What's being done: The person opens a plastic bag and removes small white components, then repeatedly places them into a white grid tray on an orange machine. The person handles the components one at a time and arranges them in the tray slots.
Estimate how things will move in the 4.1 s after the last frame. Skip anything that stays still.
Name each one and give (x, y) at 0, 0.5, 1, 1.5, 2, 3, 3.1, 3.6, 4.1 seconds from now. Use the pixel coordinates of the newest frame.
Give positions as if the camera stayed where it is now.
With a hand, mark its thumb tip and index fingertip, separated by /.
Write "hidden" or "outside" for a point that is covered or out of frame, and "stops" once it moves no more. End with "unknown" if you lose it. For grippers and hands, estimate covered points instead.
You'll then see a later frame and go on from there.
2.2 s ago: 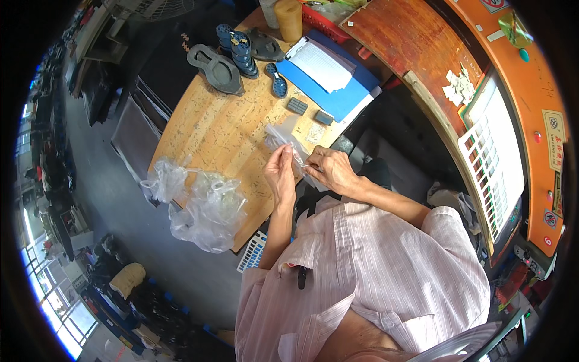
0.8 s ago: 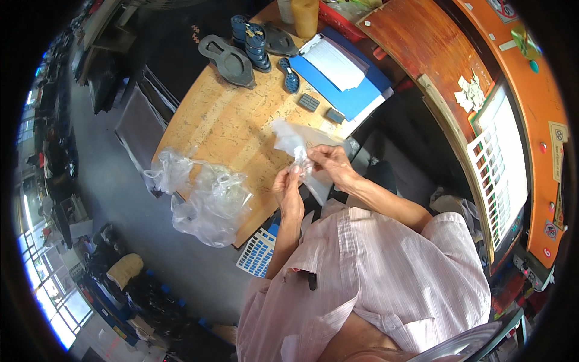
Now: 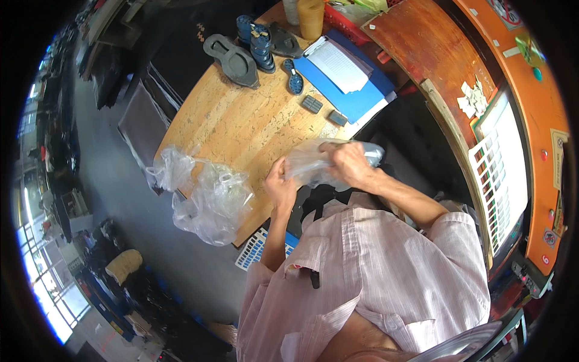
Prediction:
clear plastic bag: (318, 163) (252, 126) (311, 168) (316, 165) (292, 169) (286, 160) (289, 158) (290, 154) (287, 152)
pile of small white pieces: (472, 100) (472, 100) (472, 100) (472, 100) (472, 100) (472, 100) (472, 100) (472, 100) (459, 98)
left hand: (293, 166)/(283, 157) (210, 185)/(207, 176) (275, 209)/(281, 208) (249, 180)/(250, 174) (249, 188)/(245, 180) (247, 180)/(248, 175) (254, 181)/(246, 176) (294, 170)/(275, 152) (301, 167)/(293, 154)
right hand: (332, 166)/(324, 152) (344, 128)/(344, 102) (357, 122)/(351, 122) (372, 123)/(355, 132) (342, 168)/(340, 158) (304, 151)/(301, 135) (305, 155)/(301, 134) (323, 142)/(319, 124) (457, 76)/(470, 74)

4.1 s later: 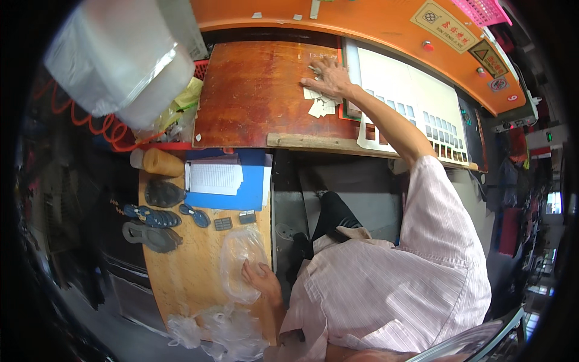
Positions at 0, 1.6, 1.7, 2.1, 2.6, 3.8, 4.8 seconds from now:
pile of small white pieces: (321, 95) (291, 85) (285, 91) (223, 216) (248, 275) (246, 258) (246, 258)
left hand: (259, 264)/(246, 260) (272, 276)/(263, 273) (273, 276)/(264, 273) (278, 276)/(269, 274) (283, 278)/(275, 276) (302, 99)/(300, 93) (308, 105)/(302, 101)
right hand: (301, 83)/(312, 64) (275, 73)/(278, 77) (268, 79)/(271, 83) (209, 220)/(209, 218) (253, 276)/(239, 272) (328, 89)/(327, 86) (312, 113)/(310, 105)

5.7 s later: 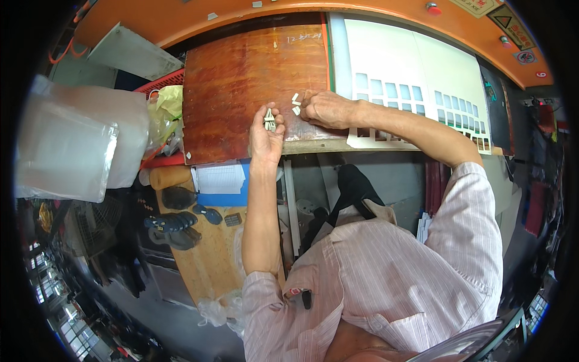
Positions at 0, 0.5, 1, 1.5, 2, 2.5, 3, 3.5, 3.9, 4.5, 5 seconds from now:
clear plastic bag: (239, 249) (239, 249) (239, 249) (239, 249) (239, 249) (255, 254) (252, 262) (244, 265) (238, 279) (238, 296) (236, 298)
small handful of white pieces: (270, 119) (272, 135) (277, 148) (259, 219) (250, 258) hidden hidden hidden hidden hidden hidden
left hand: (263, 106)/(271, 102) (265, 119)/(273, 116) (271, 132)/(277, 128) (260, 164)/(269, 153) (251, 247)/(252, 243) (270, 268)/(267, 273) (265, 274)/(263, 271) (258, 285)/(254, 284) (241, 288)/(242, 287) (230, 295)/(233, 294) (236, 284)/(227, 272)
right hand: (310, 121)/(314, 117) (294, 102)/(295, 89) (301, 112)/(297, 105) (282, 186)/(272, 181) (269, 226)/(276, 220) (260, 231)/(263, 227) (248, 228)/(254, 223) (247, 220)/(255, 216) (239, 221)/(245, 226) (233, 254)/(236, 255) (244, 277)/(234, 280)

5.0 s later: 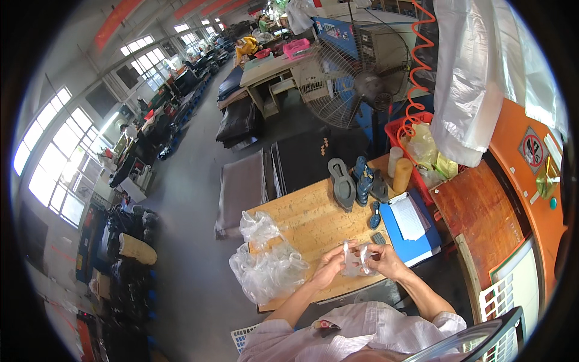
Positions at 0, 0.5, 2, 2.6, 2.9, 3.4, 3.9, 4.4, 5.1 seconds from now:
clear plastic bag: (357, 260) (360, 267) (360, 262) (280, 213) (271, 221) (278, 217) hidden hidden hidden
white sheet with grid of cutouts: (511, 294) (511, 294) (511, 294) (511, 294) (511, 294) (511, 294) (511, 294) (515, 331) (514, 330)
left hand: (345, 256)/(353, 245) (334, 274)/(338, 277) (368, 276)/(358, 261) (281, 217)/(278, 219) (277, 232)/(268, 236) (319, 258)/(318, 252) (447, 276)/(450, 268) (478, 277)/(469, 278) (475, 276)/(467, 277)
right hand: (364, 263)/(355, 253) (382, 248)/(382, 249) (370, 260)/(364, 264) (386, 289)/(387, 289) (388, 303)/(389, 303) (400, 307)/(398, 309) (486, 333)/(485, 333) unknown

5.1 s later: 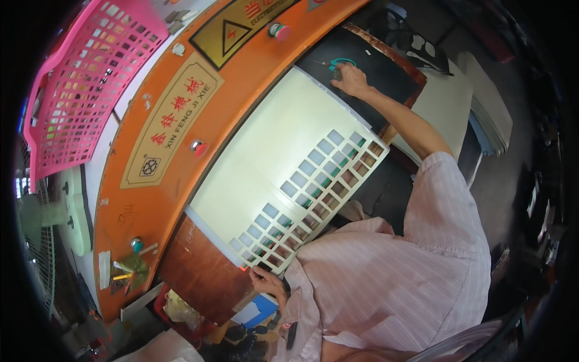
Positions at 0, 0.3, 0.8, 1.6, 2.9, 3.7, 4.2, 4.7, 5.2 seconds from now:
small dark cutting die: (337, 75) (305, 98) (225, 224) (224, 231) hidden hidden hidden (215, 231) (219, 223)
white sheet with grid of cutouts: (288, 167) (280, 175) (274, 186) (272, 186) (298, 187) (300, 192) (300, 192) (297, 189) (274, 187)
left hand: (254, 266)/(258, 266) (258, 265)/(261, 265) (265, 263)/(265, 261) (267, 260)/(266, 259) (240, 251)/(240, 249) (240, 256)/(239, 254) (240, 256)/(240, 254) (249, 256)/(249, 255) (261, 263)/(261, 262)
right hand: (333, 83)/(340, 66) (305, 94)/(302, 102) (232, 232)/(223, 218) (237, 233)/(219, 223) (407, 106)/(400, 104) (415, 83)/(404, 96) (326, 177)/(329, 179) (259, 226)/(257, 214) (222, 226)/(218, 212)

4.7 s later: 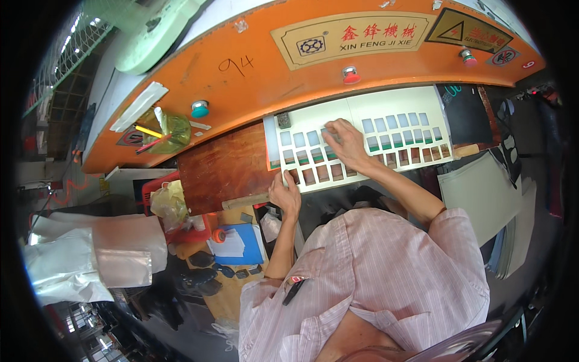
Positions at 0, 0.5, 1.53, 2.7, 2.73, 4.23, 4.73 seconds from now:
small dark cutting die: (284, 120) (284, 125) (295, 120) hidden hidden (318, 169) (316, 142)
white sheet with grid of cutouts: (362, 134) (349, 126) (353, 127) (365, 131) (365, 131) (356, 162) (365, 160)
reddish wooden sliding board: (224, 167) (225, 169) (225, 163) (225, 169) (225, 169) (232, 189) (229, 185)
left hand: (286, 172)/(285, 174) (292, 187)/(291, 187) (288, 175)/(288, 177) (274, 154)/(278, 160) (275, 155)/(278, 161) (291, 220)/(290, 220) (285, 196)/(283, 195)
right hand: (323, 136)/(327, 127) (284, 130)/(285, 122) (342, 107)/(344, 97) (451, 129)/(449, 134) (450, 130)/(448, 136) (318, 179)/(314, 160) (422, 125)/(422, 122)

